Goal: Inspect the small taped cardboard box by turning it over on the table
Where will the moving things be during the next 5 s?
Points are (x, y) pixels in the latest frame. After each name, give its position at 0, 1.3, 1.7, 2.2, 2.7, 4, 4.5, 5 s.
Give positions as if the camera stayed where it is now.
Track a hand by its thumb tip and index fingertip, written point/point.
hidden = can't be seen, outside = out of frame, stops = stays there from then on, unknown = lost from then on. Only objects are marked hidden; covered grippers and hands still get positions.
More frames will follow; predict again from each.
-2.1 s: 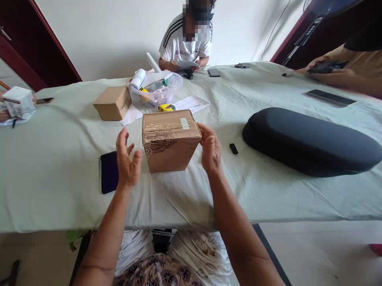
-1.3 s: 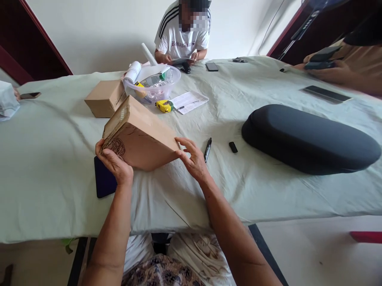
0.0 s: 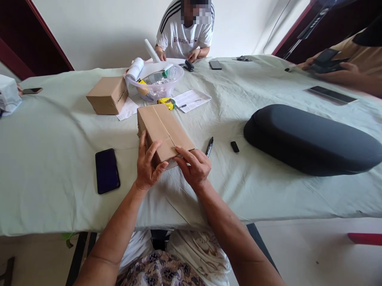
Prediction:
small taped cardboard box with tree print: (164, 135) (166, 134) (153, 132) (162, 131) (164, 131) (161, 135) (165, 137) (177, 135)
left hand: (166, 164)/(160, 141) (160, 155)/(155, 143) (135, 149)/(133, 138) (133, 147)/(133, 140) (142, 146)/(136, 142) (134, 144)/(135, 141) (134, 143)/(138, 143) (152, 150)/(146, 135)
right hand: (175, 155)/(175, 146) (191, 144)/(189, 146) (178, 149)/(178, 145) (184, 148)/(189, 134) (171, 157)/(187, 130) (172, 166)/(179, 142) (170, 169)/(178, 144) (165, 165)/(169, 149)

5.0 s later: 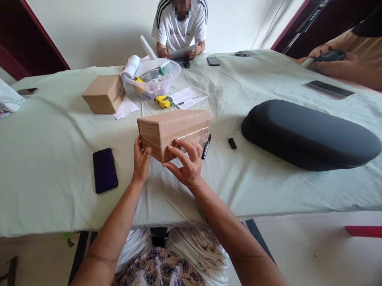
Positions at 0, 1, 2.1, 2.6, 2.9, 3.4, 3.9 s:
small taped cardboard box with tree print: (173, 133) (174, 133) (172, 140) (167, 143) (161, 140) (151, 135) (169, 139)
right hand: (162, 164)/(166, 148) (168, 156)/(178, 139) (212, 138)/(205, 135) (203, 139)/(198, 141) (193, 143)/(192, 136) (182, 153)/(185, 133) (181, 145)/(198, 133)

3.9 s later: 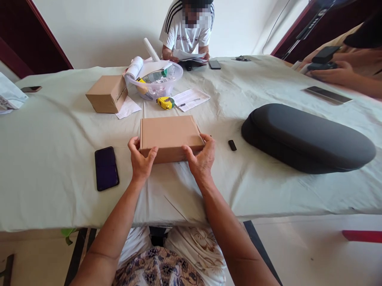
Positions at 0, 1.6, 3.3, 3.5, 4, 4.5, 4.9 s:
small taped cardboard box with tree print: (171, 139) (162, 135) (162, 124) (163, 127) (166, 129) (162, 130) (164, 132)
left hand: (155, 147)/(138, 138) (140, 141)/(135, 138) unknown
right hand: (182, 145)/(199, 133) (193, 142)/(191, 139) (172, 152)/(170, 153) (192, 142)/(192, 137) (186, 151)/(181, 145) (184, 152)/(180, 148) (186, 144)/(183, 143)

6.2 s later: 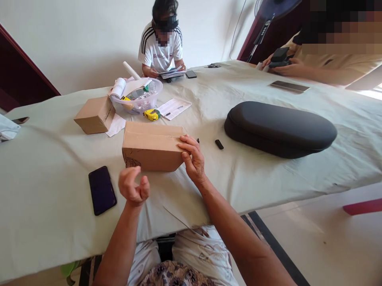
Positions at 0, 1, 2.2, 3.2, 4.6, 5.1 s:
small taped cardboard box with tree print: (153, 147) (157, 154) (146, 153) (155, 145) (145, 140) (149, 140)
left hand: (143, 175)/(136, 167) (156, 164)/(127, 152) (135, 159)/(121, 149) (152, 167)/(149, 153) (143, 158)/(129, 149) (145, 158)/(127, 154)
right hand: (184, 152)/(176, 146) (165, 162)/(181, 144) (178, 163)/(173, 156) (180, 152)/(179, 150) (169, 162)/(172, 165) (164, 165)/(166, 169)

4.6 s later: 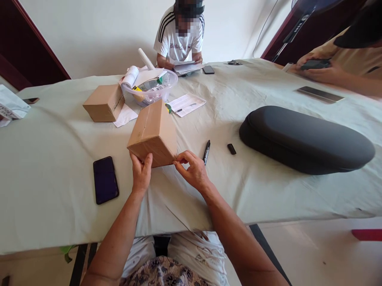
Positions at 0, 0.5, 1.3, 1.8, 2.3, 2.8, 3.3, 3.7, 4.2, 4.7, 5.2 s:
small taped cardboard box with tree print: (153, 135) (157, 134) (160, 134) (166, 137) (163, 137) (164, 138) (160, 143) (156, 143) (155, 141) (157, 141) (153, 138)
left hand: (150, 153)/(136, 142) (152, 153)/(132, 147) (165, 160)/(135, 145) (153, 154)/(146, 143) (139, 150)/(144, 148) (130, 149)/(141, 142) (135, 148)/(134, 142) (128, 149)/(132, 144) (126, 149)/(132, 146) (130, 149)/(134, 146) (123, 150)/(130, 147)
right hand: (176, 161)/(178, 164) (171, 163)/(173, 168) (166, 166)/(167, 171) (174, 157)/(176, 156) (190, 147)/(195, 146) (193, 146)/(195, 148) (189, 149)/(193, 154) (181, 154)/(188, 156) (177, 160)/(184, 161) (190, 154)/(191, 149) (181, 158)/(179, 145)

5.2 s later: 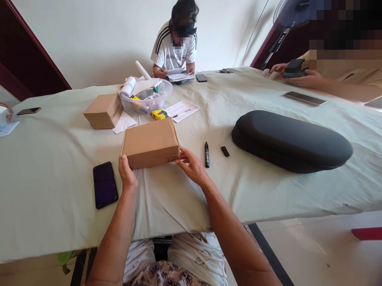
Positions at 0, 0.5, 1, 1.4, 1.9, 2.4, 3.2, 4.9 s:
small taped cardboard box with tree print: (150, 143) (151, 145) (153, 144) (161, 144) (159, 143) (161, 146) (153, 142) (168, 151)
left hand: (122, 155)/(129, 152) (131, 154)/(125, 153) (145, 156)/(128, 148) (165, 166)/(143, 147) (157, 163)/(149, 149) (164, 164)/(148, 152) (148, 158)/(137, 150) (133, 153)/(146, 152)
right hand: (177, 161)/(175, 149) (171, 165)/(181, 166) (167, 168)/(176, 172) (160, 175)/(160, 178) (190, 151)/(189, 143) (170, 161)/(178, 153) (178, 156)/(176, 150) (205, 144)/(198, 146)

